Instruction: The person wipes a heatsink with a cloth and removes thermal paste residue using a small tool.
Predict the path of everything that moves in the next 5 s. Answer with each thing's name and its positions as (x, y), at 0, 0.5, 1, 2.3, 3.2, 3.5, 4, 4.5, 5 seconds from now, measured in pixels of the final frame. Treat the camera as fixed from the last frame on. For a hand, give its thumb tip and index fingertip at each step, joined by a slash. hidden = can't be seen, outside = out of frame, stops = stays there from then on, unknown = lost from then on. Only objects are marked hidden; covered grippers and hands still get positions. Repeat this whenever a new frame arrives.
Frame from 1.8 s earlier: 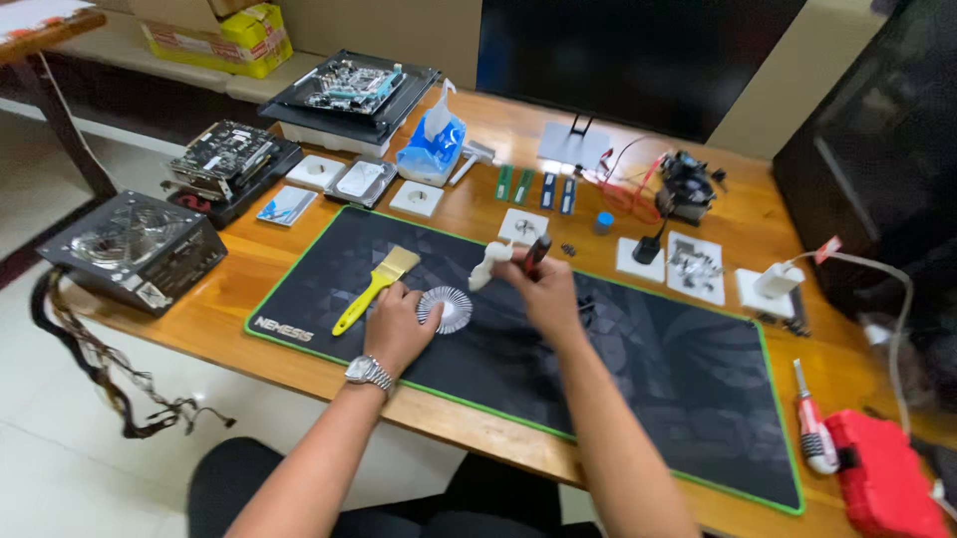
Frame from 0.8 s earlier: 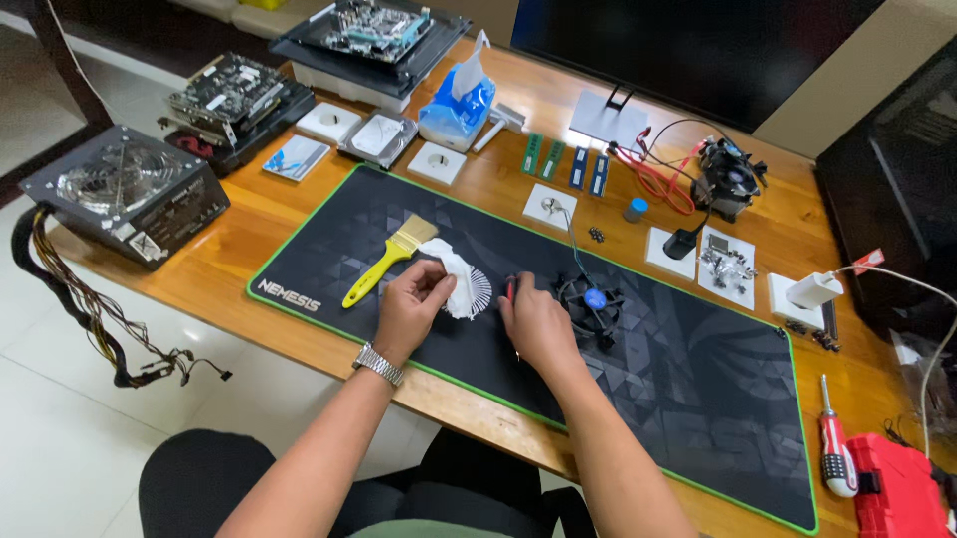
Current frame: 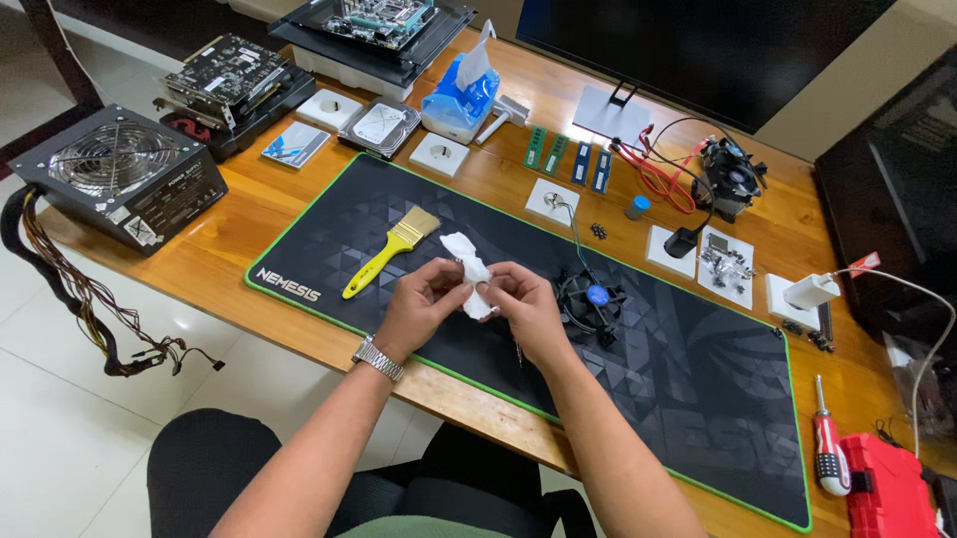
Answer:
white wiping cloth: (471, 276) (474, 305) (472, 295) (471, 297) (457, 303) (457, 295) (459, 291) (456, 291) (466, 283)

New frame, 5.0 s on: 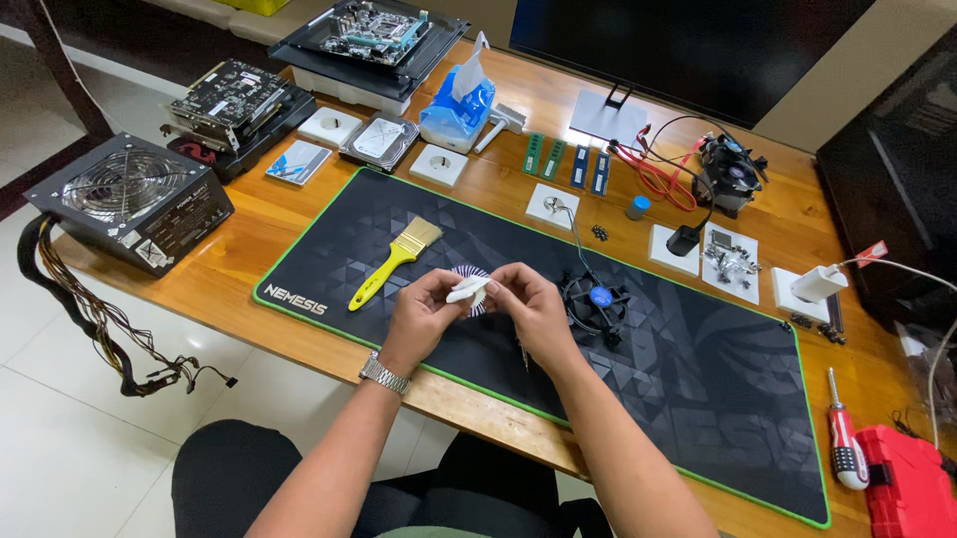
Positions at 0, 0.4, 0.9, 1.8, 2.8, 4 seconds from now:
round finned aluminum heatsink: (468, 285) (468, 285) (468, 285) (468, 285) (468, 285) (487, 297)
white wiping cloth: (468, 290) (486, 290) (489, 319) (490, 305) (504, 283) (514, 280)
left hand: (471, 299)/(471, 284) (476, 304)/(480, 288) (487, 296)/(485, 289) (477, 283)/(476, 277) (483, 274)/(478, 280) (491, 279)/(490, 292)
right hand: (488, 283)/(483, 283) (502, 278)/(501, 278) (485, 300)/(483, 294) (474, 312)/(479, 295) (489, 291)/(487, 281) (500, 282)/(497, 289)

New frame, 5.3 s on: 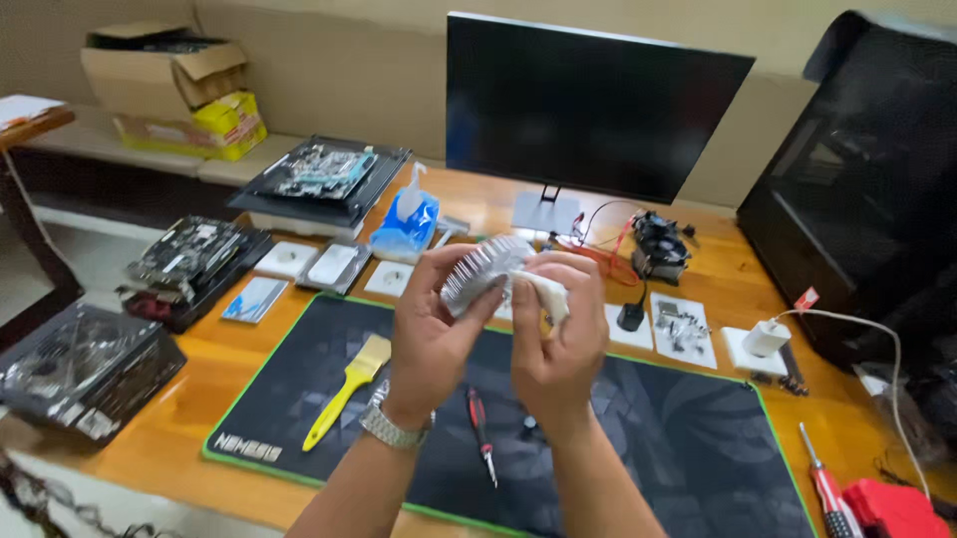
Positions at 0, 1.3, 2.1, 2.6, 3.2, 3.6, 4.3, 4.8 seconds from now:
round finned aluminum heatsink: (484, 273) (552, 240) (547, 236) (548, 241) (550, 248) (544, 255) (537, 246) (573, 263)
white wiping cloth: (544, 293) (599, 262) (580, 259) (581, 245) (592, 242) (587, 241) (573, 250) (612, 273)
left hand: (507, 292)/(480, 245) (548, 260)/(557, 223) (561, 264)/(551, 210) (566, 266)/(553, 216) (570, 269)/(562, 227) (572, 268)/(559, 227) (558, 266)/(548, 220) (585, 296)/(575, 244)
right hand: (521, 279)/(529, 276) (583, 257)/(606, 232) (565, 258)/(576, 240) (572, 249)/(578, 236) (586, 245)/(587, 238) (580, 240)/(582, 233) (564, 251)/(567, 241) (605, 272)/(619, 266)

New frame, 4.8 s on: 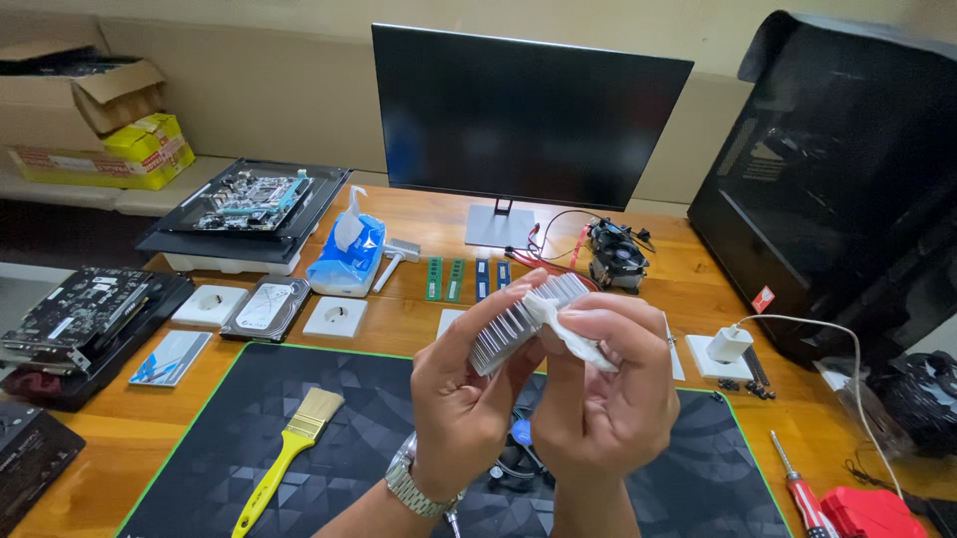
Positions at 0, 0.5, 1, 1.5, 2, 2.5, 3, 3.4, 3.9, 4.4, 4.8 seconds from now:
round finned aluminum heatsink: (523, 323) (522, 317) (514, 313) (516, 318) (515, 321) (515, 325) (515, 327) (500, 314) (526, 324) (507, 306) (507, 313)
white wiping cloth: (571, 330) (598, 332) (554, 356) (561, 365) (562, 372) (574, 373) (574, 374) (549, 348) (588, 345) (567, 325) (575, 336)
left hand: (543, 352)/(525, 294) (541, 351)/(514, 287) (528, 349)/(501, 282) (531, 351)/(508, 291) (528, 350)/(508, 296) (528, 347)/(510, 305) (527, 347)/(508, 307) (510, 338)/(492, 294) (536, 349)/(529, 303) (532, 336)/(505, 275) (520, 338)/(501, 286)
right hand: (563, 329)/(578, 321) (575, 326)/(601, 320) (523, 351)/(558, 336) (525, 343)/(567, 353) (521, 337)/(565, 353) (531, 345)/(584, 354) (532, 350)/(588, 360) (516, 330)/(544, 330) (558, 325)/(598, 349) (535, 313)/(554, 287) (543, 315)/(544, 306)

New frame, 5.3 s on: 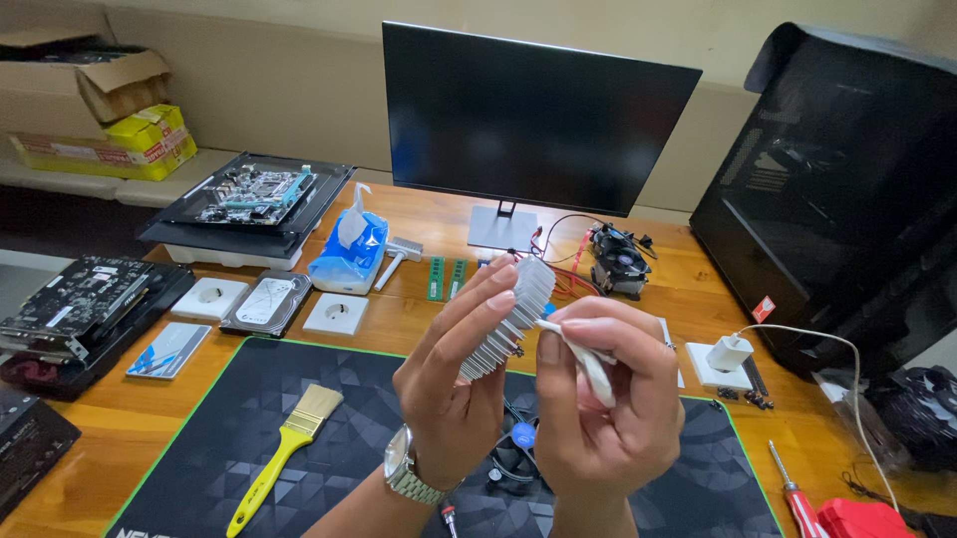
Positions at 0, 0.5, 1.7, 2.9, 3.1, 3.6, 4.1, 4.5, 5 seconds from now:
round finned aluminum heatsink: (510, 317) (502, 315) (488, 301) (504, 306) (507, 306) (508, 307) (510, 309) (479, 296) (489, 300)
white wiping cloth: (585, 362) (578, 361) (529, 325) (571, 318) (572, 325) (564, 336) (572, 327) (524, 304) (539, 292)
left hand: (516, 335)/(503, 305) (505, 333)/(497, 304) (503, 317)/(487, 265) (529, 332)/(503, 272) (533, 337)/(504, 275) (525, 335)/(502, 277) (521, 335)/(510, 282) (506, 320)/(481, 262) (515, 321)/(492, 264)
right hand: (545, 331)/(571, 328) (533, 334)/(563, 328) (512, 315)/(518, 313) (542, 299)/(565, 298) (539, 300)/(564, 302) (529, 310)/(556, 315) (535, 306)/(555, 302) (513, 302)/(517, 286) (521, 296)/(537, 278)

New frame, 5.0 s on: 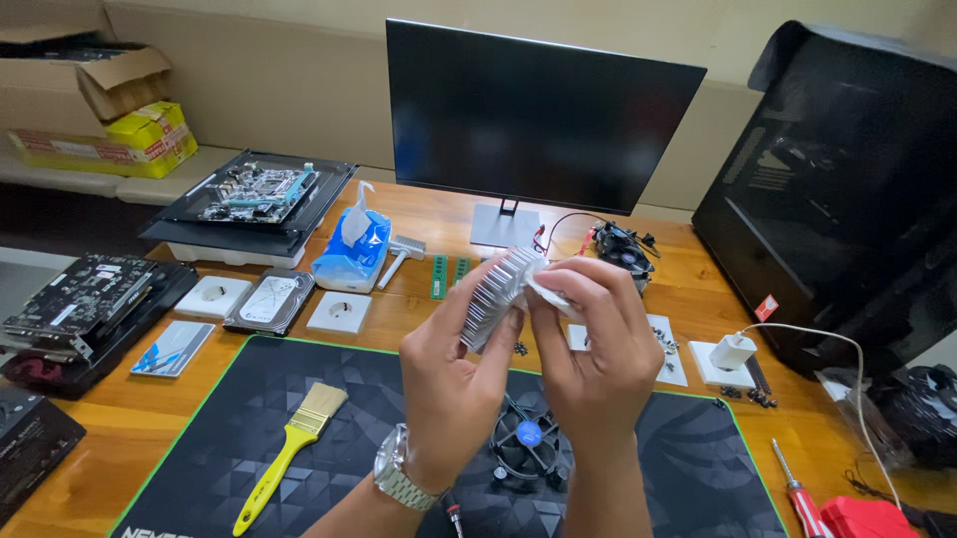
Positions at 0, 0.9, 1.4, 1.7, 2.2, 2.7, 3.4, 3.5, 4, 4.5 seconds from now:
white wiping cloth: (549, 290) (533, 279) (546, 276) (520, 281) (527, 280) (567, 261) (568, 295) (569, 294) (572, 296) (579, 290)
left hand: (524, 318)/(501, 261) (506, 300)/(498, 255) (514, 299)/(507, 256) (497, 296)/(490, 251) (495, 299)/(495, 250) (506, 302)/(495, 253) (519, 304)/(502, 253) (517, 305)/(502, 255) (516, 310)/(510, 258) (525, 312)/(516, 263)
right hand: (531, 294)/(547, 276) (522, 268)/(520, 265) (531, 267)/(532, 261) (508, 275)/(505, 272) (515, 268)/(517, 266) (553, 259)/(554, 253) (534, 270)/(552, 274) (537, 269)/(553, 271) (542, 271)/(554, 276) (544, 277)/(558, 262)

